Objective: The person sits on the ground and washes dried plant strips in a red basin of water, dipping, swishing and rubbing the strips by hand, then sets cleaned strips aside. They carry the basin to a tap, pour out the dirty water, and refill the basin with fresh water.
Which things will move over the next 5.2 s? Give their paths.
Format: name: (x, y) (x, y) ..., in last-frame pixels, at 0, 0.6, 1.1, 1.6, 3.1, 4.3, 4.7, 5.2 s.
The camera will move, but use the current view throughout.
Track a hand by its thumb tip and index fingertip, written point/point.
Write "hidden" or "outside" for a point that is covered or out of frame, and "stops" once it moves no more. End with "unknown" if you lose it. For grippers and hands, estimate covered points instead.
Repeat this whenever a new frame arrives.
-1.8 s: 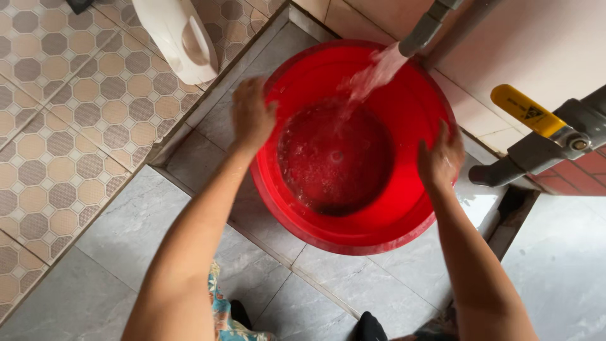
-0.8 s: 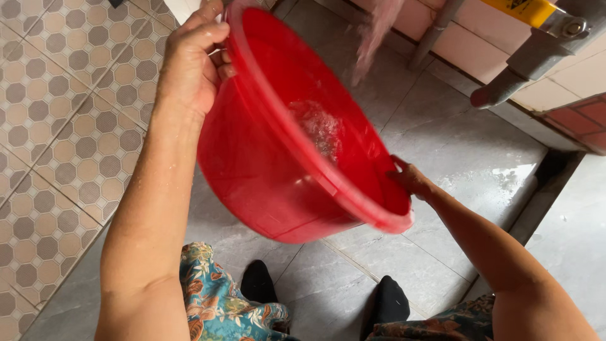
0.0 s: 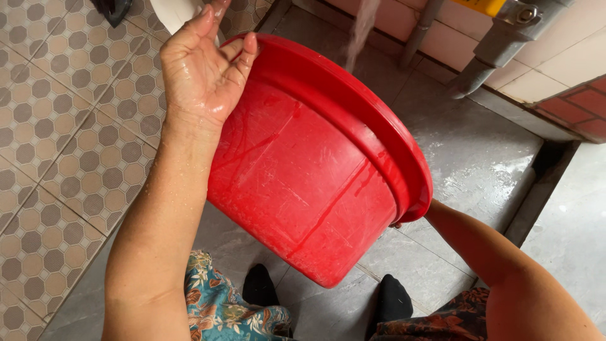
red plastic basin: (314, 159) (285, 117) (335, 102) (343, 109) (331, 112) (337, 111) (347, 117) (337, 120)
left hand: (205, 16)/outside (159, 45)/(172, 42) (239, 113)/(236, 102) (263, 124)/(250, 108) (228, 98)/(229, 70) (244, 130)/(240, 105) (259, 125)/(254, 103) (243, 123)/(235, 96)
right hand: (369, 184)/(363, 166) (379, 149)/(386, 123) (427, 117)/(442, 89) (426, 127)/(440, 126) (414, 164)/(423, 173) (313, 129)/(316, 109) (274, 156)/(267, 137) (318, 198)/(308, 181)

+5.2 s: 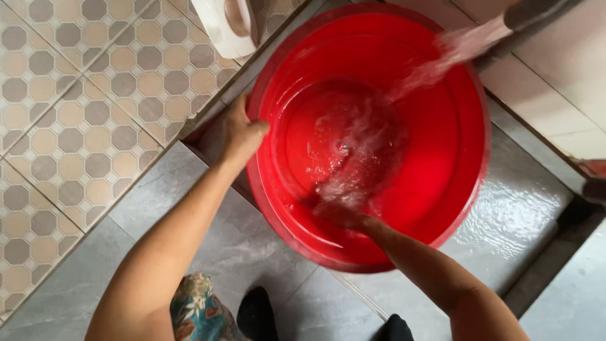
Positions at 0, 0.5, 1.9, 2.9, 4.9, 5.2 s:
red plastic basin: (367, 138) (364, 137) (379, 142) (389, 136) (399, 148) (399, 148)
left hand: (262, 124)/(257, 91) (283, 91)/(281, 61) (278, 56)/(272, 68) (287, 137)/(279, 101) (280, 168)/(277, 111) (280, 169)/(277, 114)
right hand: (326, 213)/(318, 192) (366, 254)/(353, 229) (386, 221)/(376, 194) (371, 225)/(367, 198) (565, 70)/(566, 54) (550, 99)/(551, 100)

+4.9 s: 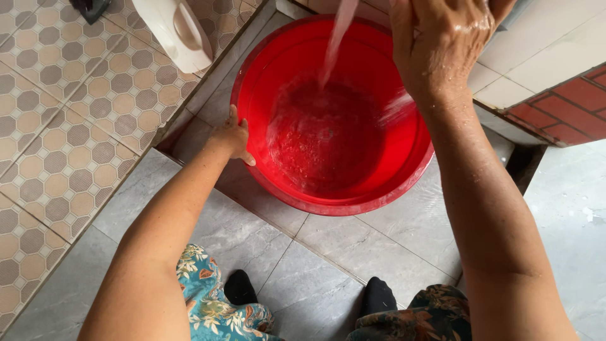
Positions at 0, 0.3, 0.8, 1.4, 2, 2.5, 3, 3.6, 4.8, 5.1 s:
left hand: (251, 166)/(242, 117) (251, 166)/(242, 119) (316, 149)/(317, 132) (394, 128)/(386, 117) (405, 149)/(381, 130) (300, 124)/(298, 116) (255, 134)/(231, 96) stops
right hand: (414, 11)/(412, 0) (398, 27)/(403, 30) (398, 126)/(392, 121) (363, 139)/(354, 139) (366, 122)/(362, 118) (397, 136)/(387, 138) (414, 127)/(406, 126) (411, 129)/(404, 128) (488, 47)/(513, 14) (435, 46)/(440, 13)

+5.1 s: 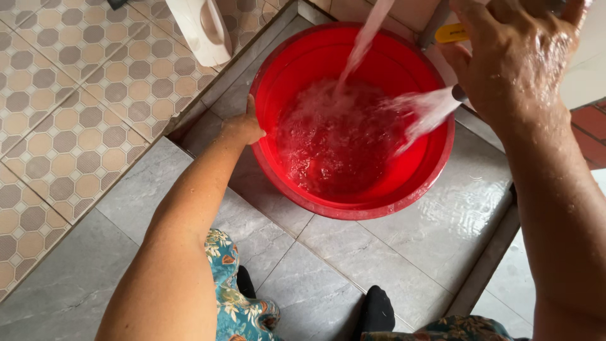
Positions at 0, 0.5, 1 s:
yellow valve lever: (453, 33) (454, 36) outside
right hand: (458, 60)/(467, 28) (454, 61)/(466, 42) (466, 1)/outside

